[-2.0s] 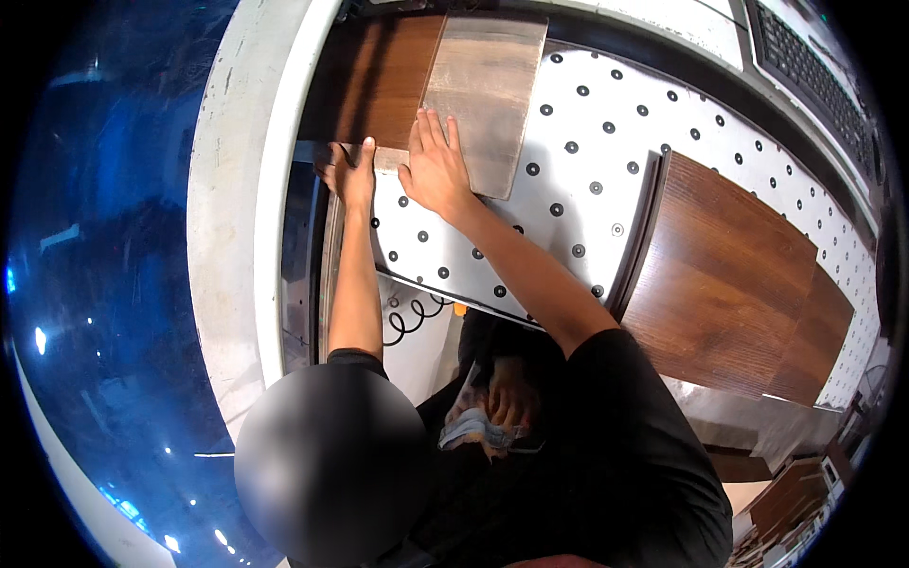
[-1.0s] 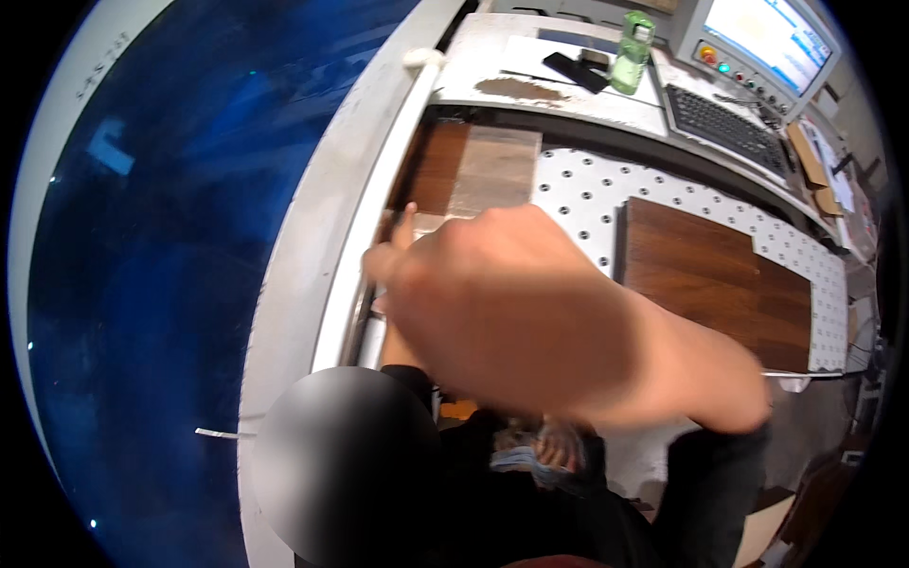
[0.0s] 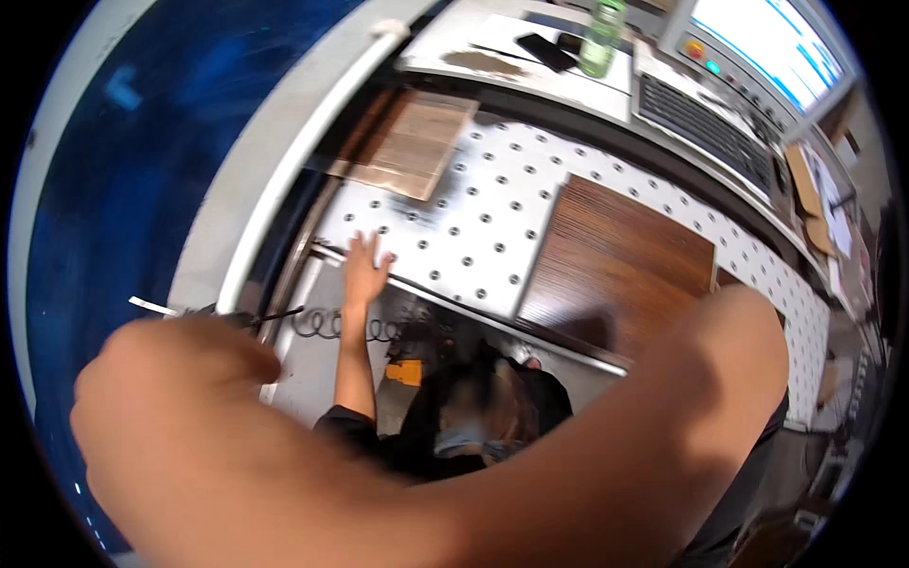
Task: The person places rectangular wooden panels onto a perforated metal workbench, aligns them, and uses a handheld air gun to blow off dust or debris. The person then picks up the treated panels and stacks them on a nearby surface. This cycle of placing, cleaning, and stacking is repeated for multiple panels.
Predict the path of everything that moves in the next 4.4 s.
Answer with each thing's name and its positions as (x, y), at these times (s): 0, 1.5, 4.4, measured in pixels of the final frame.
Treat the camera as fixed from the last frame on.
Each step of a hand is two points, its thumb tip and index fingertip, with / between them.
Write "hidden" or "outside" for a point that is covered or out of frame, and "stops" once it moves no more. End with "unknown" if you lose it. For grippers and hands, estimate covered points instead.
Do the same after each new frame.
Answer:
black air gun: (220, 321) (526, 343) (612, 307)
left hand: (388, 255)/(375, 234) (546, 359)/(521, 359) (196, 512)/(231, 523)
right hand: (350, 420)/(336, 395) (694, 313)/(699, 303) (594, 315)/(592, 325)

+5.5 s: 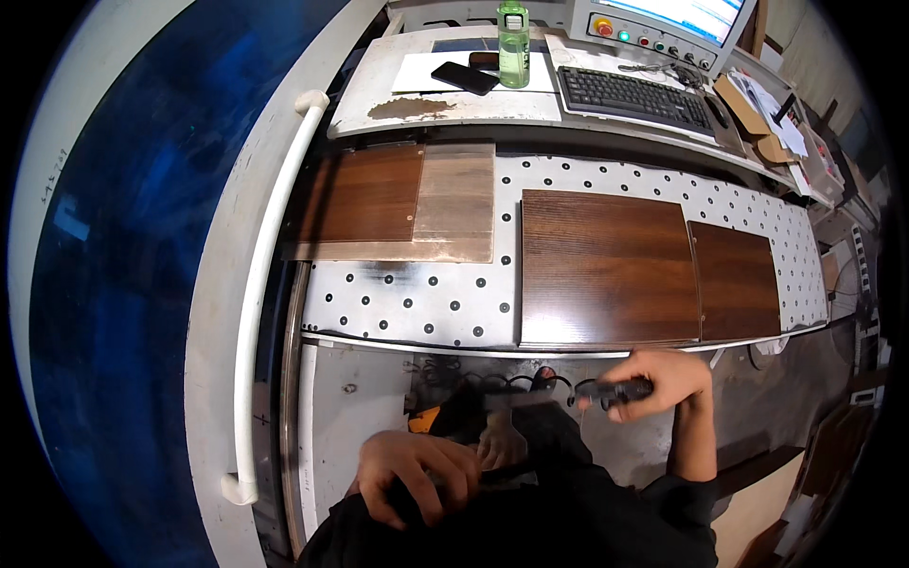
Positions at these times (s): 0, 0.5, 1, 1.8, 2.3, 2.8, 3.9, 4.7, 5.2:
black air gun: (614, 390) (546, 336) (480, 320) (312, 318) (365, 269) (204, 414) (243, 433) stops
dark brown wooden panel: (355, 196) (353, 197) (375, 246) (376, 251) (383, 247) (382, 248) (394, 245) (629, 288) (694, 297)
left hand: (393, 520)/(437, 519) (399, 229)/(382, 210) (449, 308)/(433, 284) (313, 305)/(319, 314) (369, 254)/(379, 262) (217, 394)/(198, 390) (338, 290)/(316, 273) (493, 362)/(485, 342) (554, 369)/(561, 354)
right hand: (615, 416)/(595, 399) (534, 362)/(527, 358) (470, 339)/(475, 321) (450, 313)/(456, 281) (451, 312)/(461, 279) (450, 313)/(465, 277) (445, 301)/(467, 284) (684, 351)/(687, 337) (705, 351)/(699, 354)

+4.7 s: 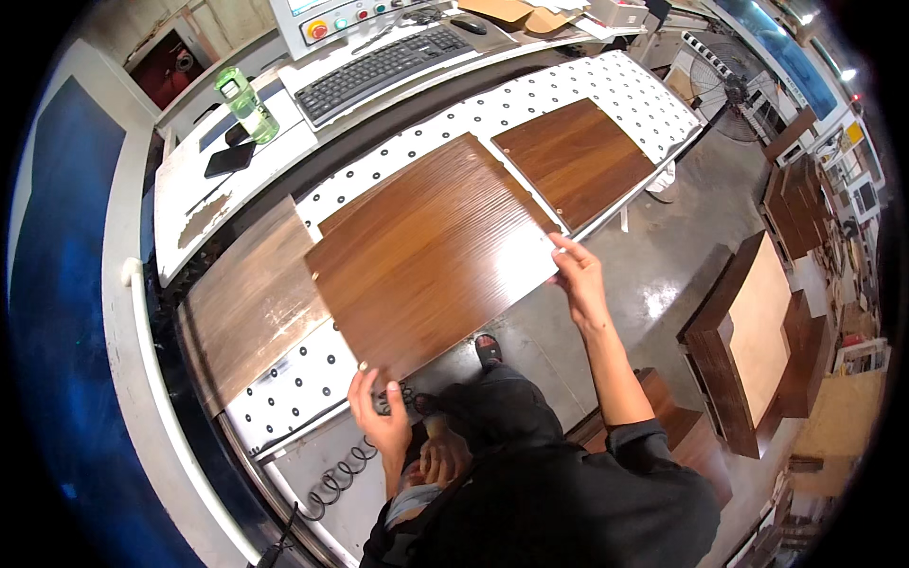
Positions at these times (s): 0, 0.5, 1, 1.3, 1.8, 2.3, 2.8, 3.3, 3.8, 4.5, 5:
dark brown wooden panel: (433, 253) (528, 205) (572, 180) (570, 168) (575, 164) (580, 161) (570, 154) stops
dark brown wooden panel: (348, 213) (348, 213) (348, 213) (348, 213) (348, 213) (348, 213) (420, 240) (379, 258) (256, 311) (223, 315) (211, 323)
light grey-brown wooden board: (256, 301) (256, 301) (256, 301) (256, 301) (256, 301) (259, 289) (241, 311) (225, 323) (198, 332) (254, 301) (245, 304)
left hand: (388, 385)/(372, 373) (436, 359)/(432, 343) (415, 365)/(411, 352) (414, 358)/(411, 346) (373, 373)/(368, 362) (297, 344)/(269, 338) (271, 338)/(239, 343) (244, 359)/(220, 360) (213, 361)/(210, 360) (260, 338)/(235, 367) (235, 354)/(214, 375)
right hand: (555, 255)/(552, 240) (586, 236)/(584, 242) (624, 203)/(629, 207) (616, 190)/(629, 194) (622, 182)/(642, 189) (628, 178)/(639, 181) (526, 202)/(534, 181) (498, 214)/(500, 194) (321, 281)/(320, 261) (333, 373)/(319, 350) (333, 375)/(319, 352)

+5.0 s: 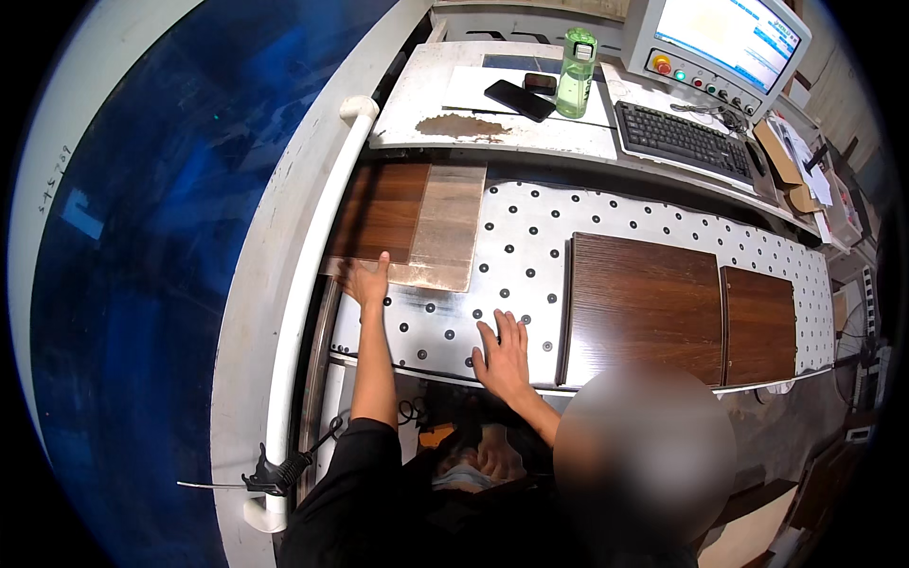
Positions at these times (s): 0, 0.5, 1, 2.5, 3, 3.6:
dark brown wooden panel: (378, 210) (370, 213) (374, 213) (374, 210) (367, 210) (358, 232)
left hand: (384, 255)/(344, 254) (368, 253)/(333, 253) (368, 256)/(335, 254) (360, 263)/(328, 263) (363, 260)/(333, 256) (365, 289)/(416, 244)
right hand: (478, 351)/(482, 323) (468, 329)/(476, 298) (469, 292)/(475, 260) (386, 282)/(396, 250) (392, 282)/(396, 252) (421, 329)/(418, 298)

